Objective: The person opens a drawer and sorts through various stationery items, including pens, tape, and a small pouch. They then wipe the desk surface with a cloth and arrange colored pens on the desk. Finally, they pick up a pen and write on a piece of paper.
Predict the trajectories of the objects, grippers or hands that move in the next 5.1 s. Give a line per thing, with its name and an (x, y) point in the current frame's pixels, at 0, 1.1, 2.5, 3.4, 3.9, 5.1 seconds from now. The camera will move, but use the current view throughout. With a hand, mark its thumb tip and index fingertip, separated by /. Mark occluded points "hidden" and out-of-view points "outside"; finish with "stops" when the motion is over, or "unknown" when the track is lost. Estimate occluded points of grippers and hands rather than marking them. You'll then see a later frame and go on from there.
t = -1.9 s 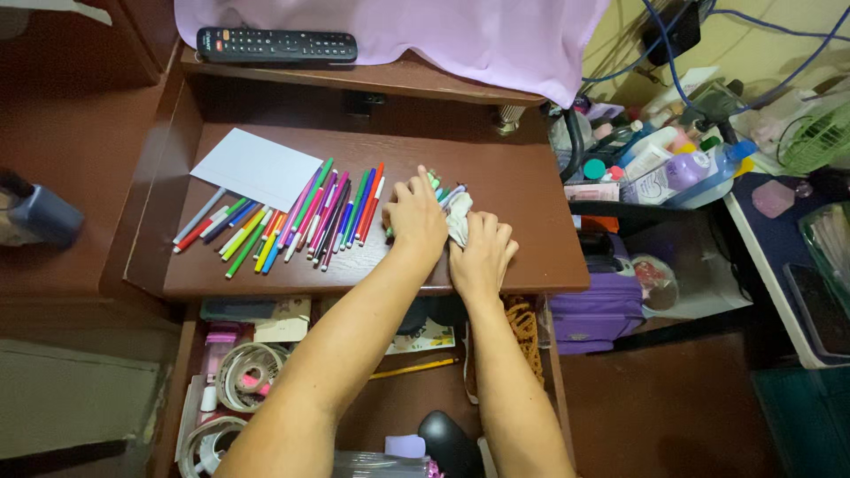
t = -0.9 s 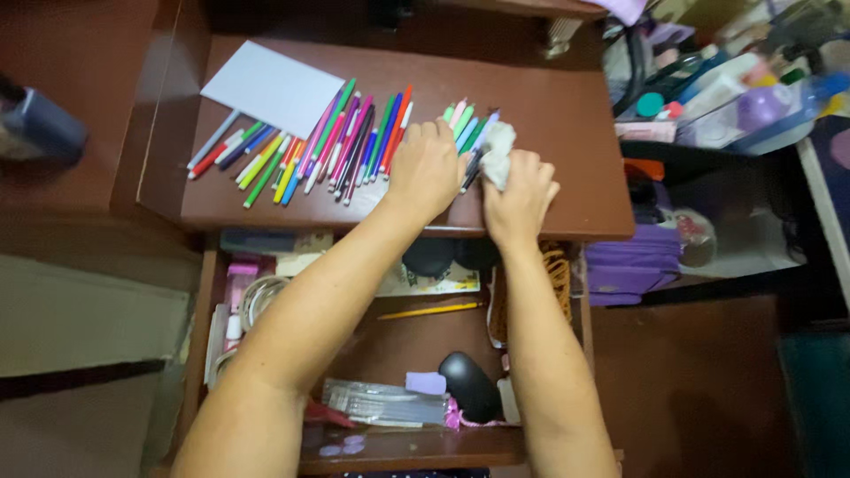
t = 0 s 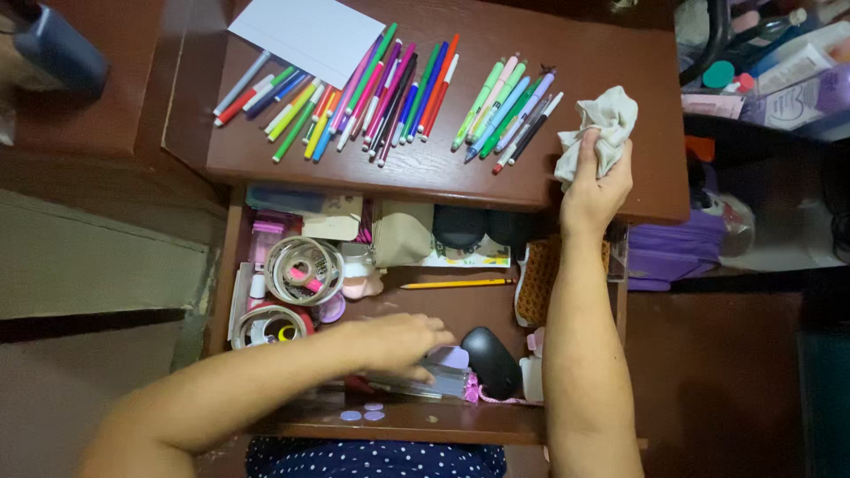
yellow pencil: hidden hidden (461, 304) (470, 287) (455, 277) (445, 271)
left hand: (426, 384)/(443, 348) (453, 354)/(455, 325) (441, 320)/(452, 269) (442, 306)/(450, 283) (435, 296)/(431, 288) (471, 337)/(475, 330)

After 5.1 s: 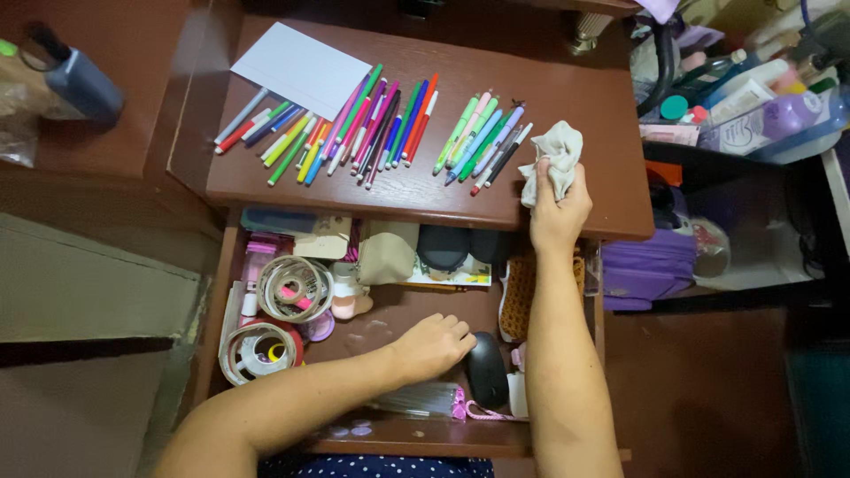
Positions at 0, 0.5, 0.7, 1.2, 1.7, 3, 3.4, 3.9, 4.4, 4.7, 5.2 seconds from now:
crumpled white cloth: (554, 158) (553, 159) (553, 156) (570, 161) (619, 168) (579, 137) stops
white sheet of paper: (301, 70) (301, 70) (301, 70) (301, 70) (301, 70) (283, 65) (309, 72) (382, 70) (410, 122) (417, 123) (485, 177)
black marker with white cap: (509, 154) (509, 154) (509, 154) (509, 154) (509, 154) (501, 159) hidden hidden hidden hidden (545, 134)
clear pen with red end: (491, 166) (491, 166) (491, 166) (491, 166) (491, 166) (491, 166) (467, 166) hidden hidden hidden (423, 122)
bunch of colored markers: (335, 129) (335, 129) (335, 129) (335, 129) (335, 129) (335, 129) (333, 140) (279, 129) (294, 125) stops
left hand: (459, 352)/(463, 345) (465, 321)/(468, 307) (463, 314)/(464, 302) (417, 224)/(419, 213) (426, 229)/(432, 212) (360, 97)/(346, 64) (345, 100)/(342, 91) (385, 124)/(395, 76) (401, 168)/(424, 129) (408, 173)/(429, 136) (466, 216)/(496, 195)
right hand: (544, 161)/(548, 160) (542, 162)/(546, 162) (543, 159)/(547, 158) (576, 162)/(573, 151) (610, 161)/(629, 156) (501, 182)/(492, 161) (483, 173)/(472, 152) (429, 144)/(427, 127) (431, 130)/(441, 124) (435, 137)/(449, 132) (554, 149)/(552, 143)

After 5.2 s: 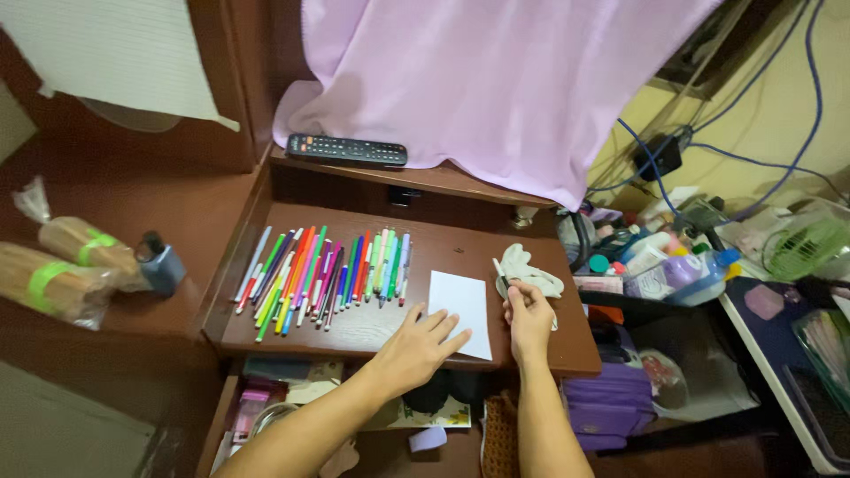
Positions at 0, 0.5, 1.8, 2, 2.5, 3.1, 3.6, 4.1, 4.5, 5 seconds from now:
black marker with white cap: (502, 280) (485, 297) (459, 273) (461, 274) (461, 277) (525, 285) (481, 285) (478, 288) (480, 292) (510, 289)
left hand: (447, 348)/(469, 329) (454, 322)/(452, 306) (436, 302)/(436, 308) (436, 301)/(437, 309) (435, 302)/(435, 311) (446, 314)/(442, 318) stops
right hand: (511, 291)/(509, 287) (498, 287)/(494, 291) (445, 284)/(445, 293) (446, 282)/(445, 291) (448, 279)/(448, 293) (513, 279)/(515, 279) (472, 281)/(473, 291) (466, 283)/(468, 293) (471, 284)/(472, 294) (509, 282)/(498, 288)

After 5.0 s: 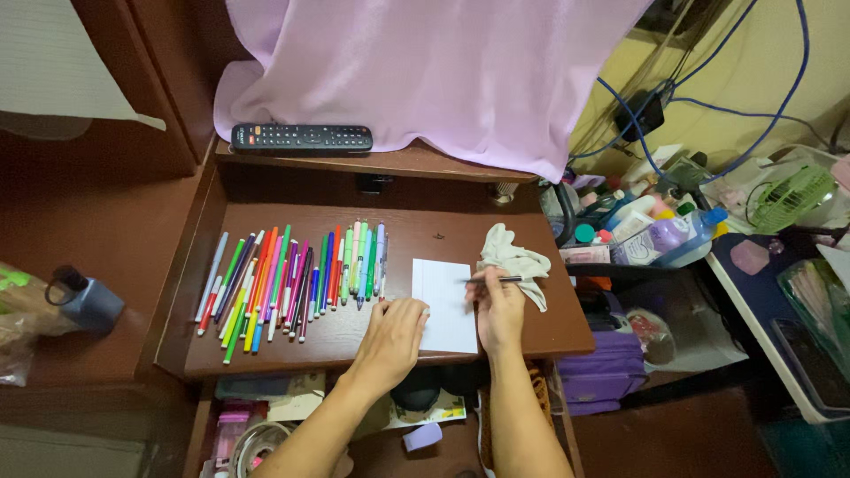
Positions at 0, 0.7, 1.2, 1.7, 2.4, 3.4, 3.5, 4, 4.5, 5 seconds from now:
black marker with white cap: (494, 280) (451, 296) (444, 297) (472, 257) (467, 243) stops
clear pen with red end: (384, 271) (384, 271) (384, 271) (384, 271) (384, 271) (470, 273) (473, 278) (466, 288) (477, 290) (476, 267)
left hand: (424, 320)/(425, 315) (423, 320)/(422, 316) (417, 315)/(419, 313) (425, 318)/(417, 290) (388, 307)/(391, 288) (419, 329)/(422, 318) stops
right hand: (492, 272)/(481, 279) (438, 295)/(438, 306) (429, 295)/(429, 306) (474, 260)/(474, 257) (406, 267)/(411, 263) (474, 261)/(460, 266) (472, 269)/(466, 273) (450, 276)/(455, 291) (464, 272)/(466, 289) (463, 262)/(466, 257)

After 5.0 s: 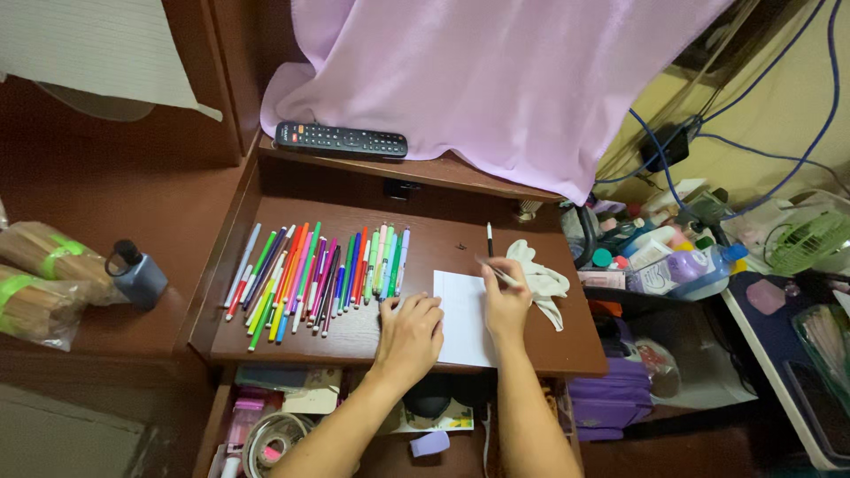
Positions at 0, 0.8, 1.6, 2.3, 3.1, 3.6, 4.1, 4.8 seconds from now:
clear pen with red end: (501, 274) (488, 254) stops
lavender pen: (402, 262) (402, 262) (421, 266) (440, 261) (444, 256) (461, 279) (503, 292) (500, 280)
right hand: (485, 269)/(488, 264) (423, 273)/(409, 260) (429, 275)/(427, 263) (437, 270)/(432, 233) (445, 272)/(439, 241) (451, 268)/(454, 245) (474, 283)/(470, 281) (470, 274)/(472, 280)

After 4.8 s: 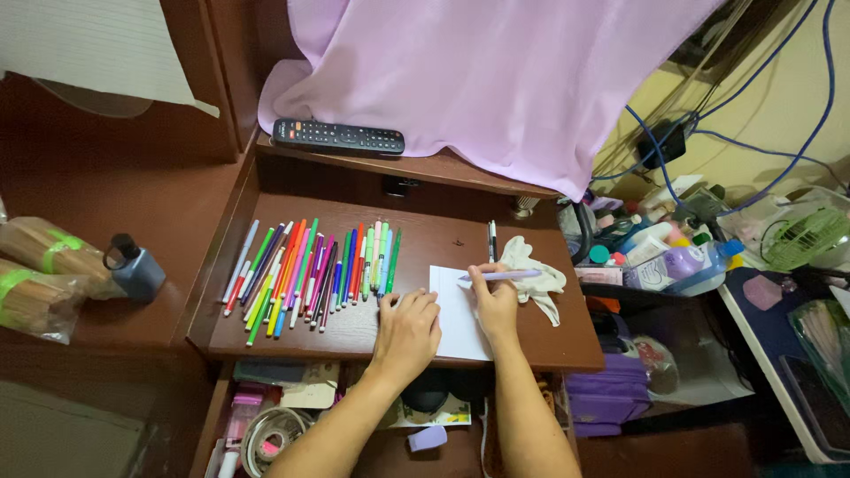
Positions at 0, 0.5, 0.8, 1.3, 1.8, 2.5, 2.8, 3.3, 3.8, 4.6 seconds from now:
lavender pen: (502, 276) (505, 268) (501, 251) (499, 271) (466, 271) (481, 237) (484, 247) stops
bunch of pastel and green pens: (381, 259) (381, 259) (381, 259) (381, 259) (381, 259) (381, 259) (381, 259) (377, 255) (376, 254) (382, 238)
left hand: (435, 322)/(436, 311) (435, 321)/(436, 312) (435, 322)/(435, 310) (435, 321)/(436, 309) (435, 323)/(435, 313) (434, 322)/(435, 312) (435, 328)/(435, 316) (440, 325)/(439, 305) (444, 324)/(442, 295) (446, 321)/(445, 293)
right hand: (472, 270)/(475, 276) (497, 260)/(492, 257) (491, 264)/(499, 237) (487, 267)/(481, 277) (459, 274)/(462, 263) (467, 258)/(470, 250) (415, 268)/(412, 258) (376, 254)/(395, 251) (364, 256)/(390, 249) (375, 246)/(391, 239)

